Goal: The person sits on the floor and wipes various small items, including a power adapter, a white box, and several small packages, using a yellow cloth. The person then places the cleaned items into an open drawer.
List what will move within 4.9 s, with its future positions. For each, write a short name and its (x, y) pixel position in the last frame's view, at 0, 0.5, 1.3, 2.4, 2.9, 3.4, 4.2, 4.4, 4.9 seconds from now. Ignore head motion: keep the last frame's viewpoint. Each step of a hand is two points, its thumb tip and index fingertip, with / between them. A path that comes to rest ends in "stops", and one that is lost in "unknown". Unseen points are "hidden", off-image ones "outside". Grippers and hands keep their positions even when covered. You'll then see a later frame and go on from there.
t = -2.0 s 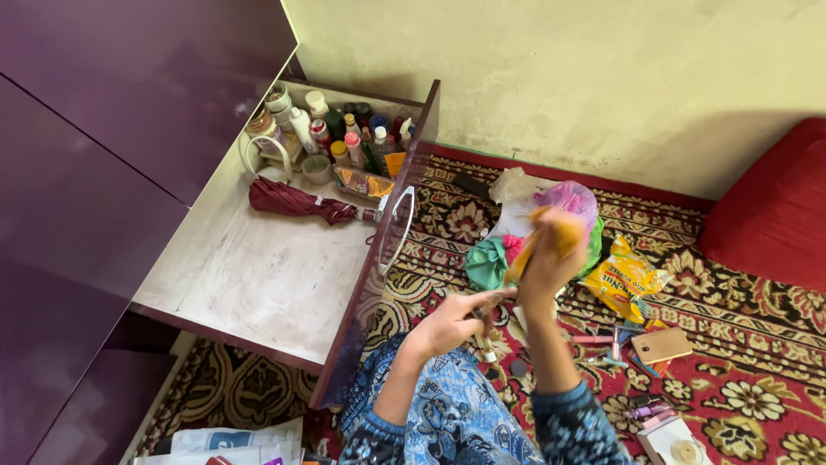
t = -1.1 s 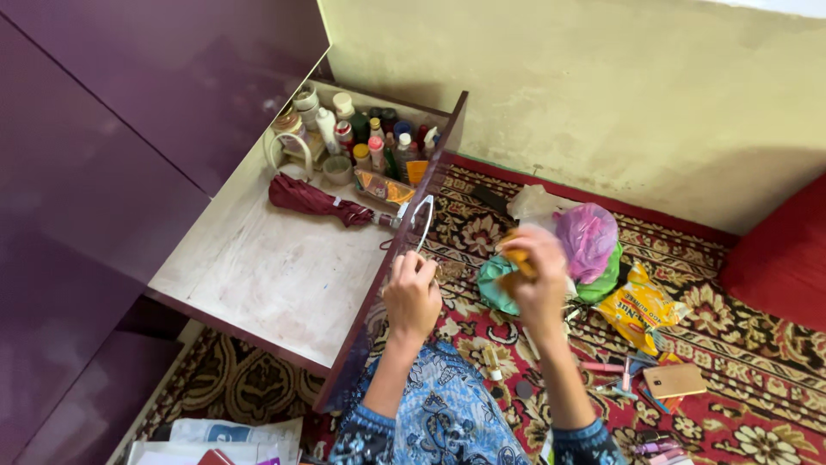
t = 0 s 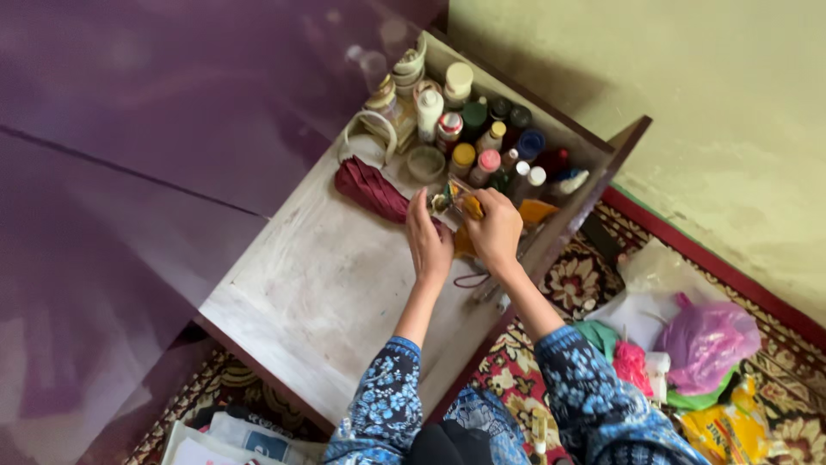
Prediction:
yellow cloth: (470, 222) (443, 170) (457, 253) (451, 265) (468, 264) (463, 266) (461, 270) (455, 269) (474, 254)
small metal trinket: (441, 200) (421, 155) (420, 163) (420, 163) (420, 163) (420, 163) (420, 163) (420, 163) hidden
maroon folded umbrella: (387, 200) (387, 200) (405, 209) (411, 210) (449, 188) (428, 198) (416, 209) (414, 209) (433, 200)
white headband-shaped loop: (369, 137) (369, 137) (369, 137) (371, 142) (373, 153) (364, 161) (361, 169) (369, 169) (369, 169)
left hand: (439, 224)/(423, 190) (419, 233)/(393, 228) (434, 218)/(413, 221) (368, 131)/(377, 130) (394, 150)/(389, 138) (386, 172)/(382, 155) (378, 177)/(365, 171) (407, 224)/(404, 237) (451, 233)/(451, 239)
right hand: (461, 204)/(468, 199) (433, 156)/(433, 150) (445, 240)/(447, 208) (442, 254)/(451, 238) (463, 245)/(472, 227) (456, 248)/(467, 229) (455, 247)/(459, 231) (457, 246)/(460, 233) (472, 258)/(479, 231)

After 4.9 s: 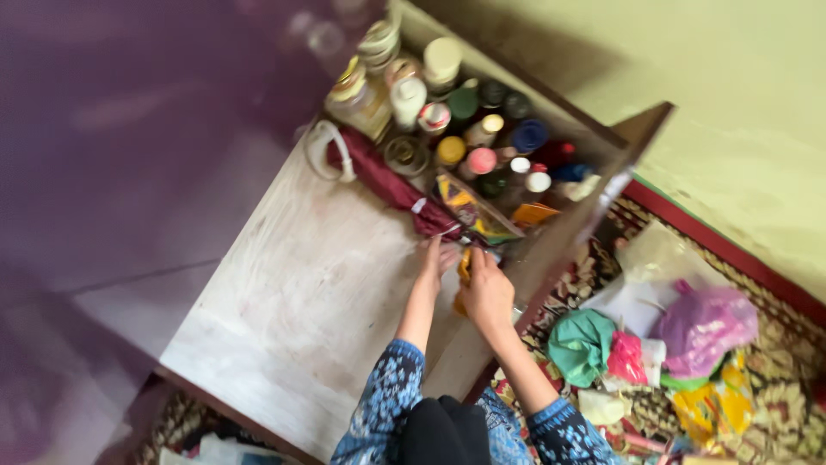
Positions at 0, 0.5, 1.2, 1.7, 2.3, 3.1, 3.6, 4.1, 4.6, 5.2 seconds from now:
yellow cloth: (465, 276) (619, 391) outside outside outside outside outside outside outside outside
white box-shaped adapter: hidden hidden hidden outside outside (757, 432) (745, 418) outside outside outside
left hand: (438, 232)/(437, 235) (529, 357)/(532, 318) outside/(602, 448) outside outside (717, 417)/(716, 399) (710, 402)/(724, 387) (687, 459)/(687, 443) (634, 448)/(631, 434) (642, 444)/(642, 439)
right hand: (463, 280)/(470, 250) (566, 349)/(571, 322) outside outside outside outside outside outside (693, 463)/outside outside

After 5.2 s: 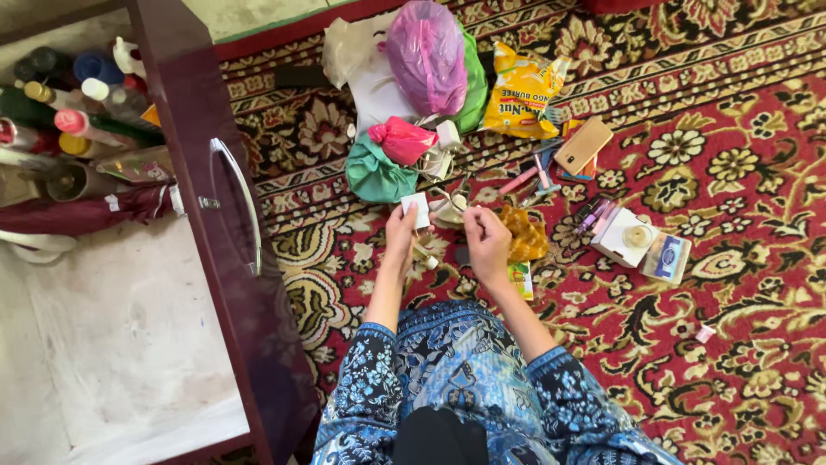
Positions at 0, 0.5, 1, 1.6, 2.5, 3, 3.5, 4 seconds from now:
white box-shaped adapter: (414, 211) (385, 228) (373, 258) (414, 226) (456, 246) (415, 205) (431, 198) (448, 204)
black cable: (454, 204) (504, 177) (474, 198) (458, 210) (473, 253) (452, 206) (447, 199) (452, 199)
left hand: (411, 204)/(419, 201) (383, 218)/(388, 214) (378, 239)/(371, 233) (429, 237)/(414, 194) (461, 245)/(460, 220) (399, 193)/(420, 187) (412, 186)/(435, 178) (457, 217)/(456, 181)
right hand: (471, 210)/(469, 210) (545, 168)/(532, 164) (526, 185)/(512, 184) (521, 192)/(502, 197) (473, 248)/(460, 220) (487, 189)/(483, 207) (477, 171)/(472, 191) (488, 153)/(477, 169)

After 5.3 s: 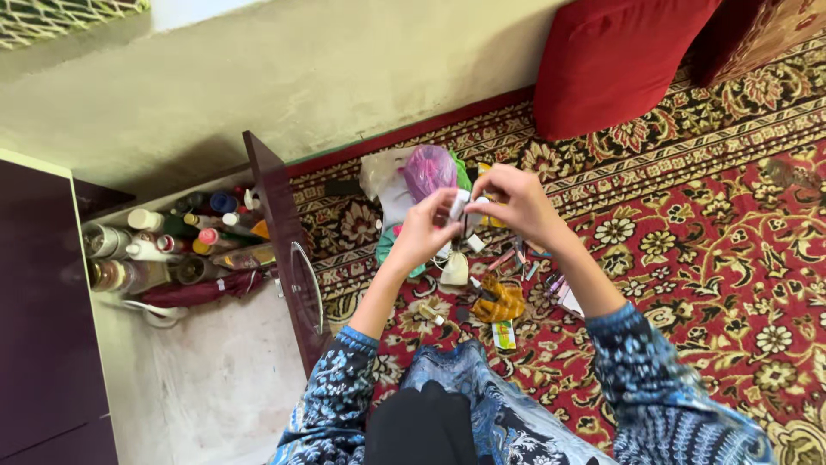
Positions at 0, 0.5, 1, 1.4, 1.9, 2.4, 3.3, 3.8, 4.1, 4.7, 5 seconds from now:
white box-shaped adapter: (458, 204) (392, 194) (412, 226) (410, 214) (430, 249) (433, 269) (343, 302) (293, 325) (277, 324) (231, 296) (226, 292)
black cable: (465, 217) (397, 201) (415, 227) (412, 219) (431, 255) (431, 278) (342, 305) (287, 327) (273, 323) (229, 294) (222, 293)
left hand: (460, 224)/(457, 194) (404, 200)/(383, 186) (401, 252)/(391, 220) (395, 247)/(383, 217) (413, 276)/(409, 244) (414, 298)/(402, 263) (285, 333)/(268, 311) (217, 352)/(211, 334) (209, 340)/(203, 328) (220, 320)/(218, 315) (236, 326)/(230, 321)
right hand: (476, 209)/(482, 198) (438, 249)/(437, 257) (429, 223)/(436, 211) (420, 236)/(415, 244) (431, 256)/(431, 248) (423, 256)/(413, 260) (297, 351)/(291, 322) (230, 356)/(225, 343) (221, 339)/(219, 332) (185, 309)/(191, 286) (188, 307)/(179, 279)

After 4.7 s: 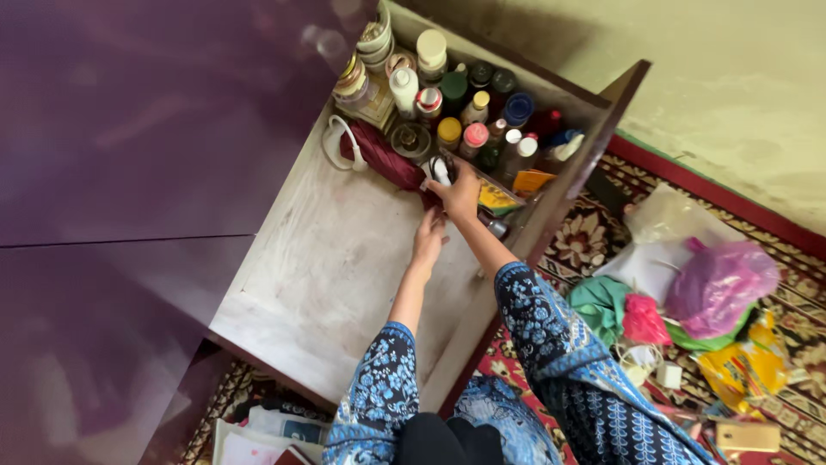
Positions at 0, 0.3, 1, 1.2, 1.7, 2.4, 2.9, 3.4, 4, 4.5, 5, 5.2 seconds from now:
white box-shaped adapter: (438, 171) (435, 160) (429, 155) (457, 170) stops
black cable: (441, 171) (434, 161) (430, 158) (470, 235) stops
white charger with white cable: (660, 366) (660, 366) (660, 366) (660, 366) (660, 366) (660, 366) (660, 366) (650, 358) (674, 404) outside outside outside
larger white charger with cable: hidden hidden hidden hidden hidden hidden hidden hidden (663, 389) (693, 436) outside outside
cream pouch: (633, 374) (633, 374) (633, 374) (633, 374) (633, 374) (633, 374) (645, 381) (660, 406) stops
left hand: (439, 219)/(435, 205) (434, 224)/(430, 209) (425, 225)/(423, 207) (435, 226)/(433, 204) (575, 345)/(583, 331) (659, 422)/(667, 413) (619, 388)/(620, 379) (591, 376)/(594, 366) (630, 390)/(616, 366) (685, 402)/(677, 384) (751, 437)/(748, 408) outside
right hand: (428, 183)/(451, 163) (425, 177)/(448, 145) (428, 174)/(443, 143) (456, 203)/(458, 183) (594, 378)/(603, 360) (680, 440)/(689, 434) (655, 390)/(697, 383) (640, 364)/(667, 353) (663, 400)/(678, 400) (707, 464)/(717, 448) outside outside

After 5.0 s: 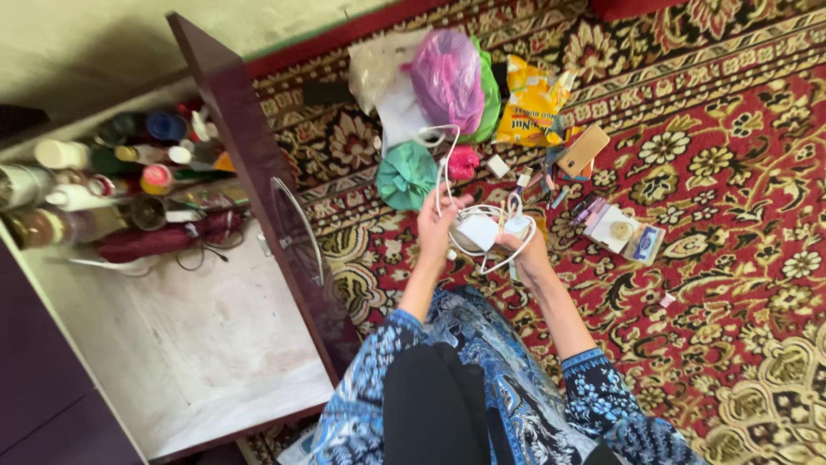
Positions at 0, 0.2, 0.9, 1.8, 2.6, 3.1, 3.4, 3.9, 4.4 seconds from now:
white charger with white cable: (518, 226) (518, 222) (606, 237) (523, 215) (353, 302) (338, 339) (332, 356) (260, 320) (227, 333)
larger white charger with cable: (476, 231) (480, 231) (447, 211) (412, 248) (354, 330) (335, 381) (326, 392) (294, 351) (257, 357)
left hand: (453, 203)/(446, 181) (472, 216)/(466, 192) (433, 191)/(425, 181) (428, 254)/(418, 247) (366, 310)/(348, 289) (333, 353)/(347, 339) (328, 366)/(343, 347) (273, 324)/(277, 302) (257, 329)/(230, 320)
right hand: (497, 240)/(499, 220) (495, 237)/(498, 213) (586, 237)/(580, 210) (520, 202)/(509, 176) (364, 302)/(348, 259) (435, 302)/(398, 262) (305, 308)/(279, 284) (312, 325)/(283, 307) (315, 355)/(312, 342)

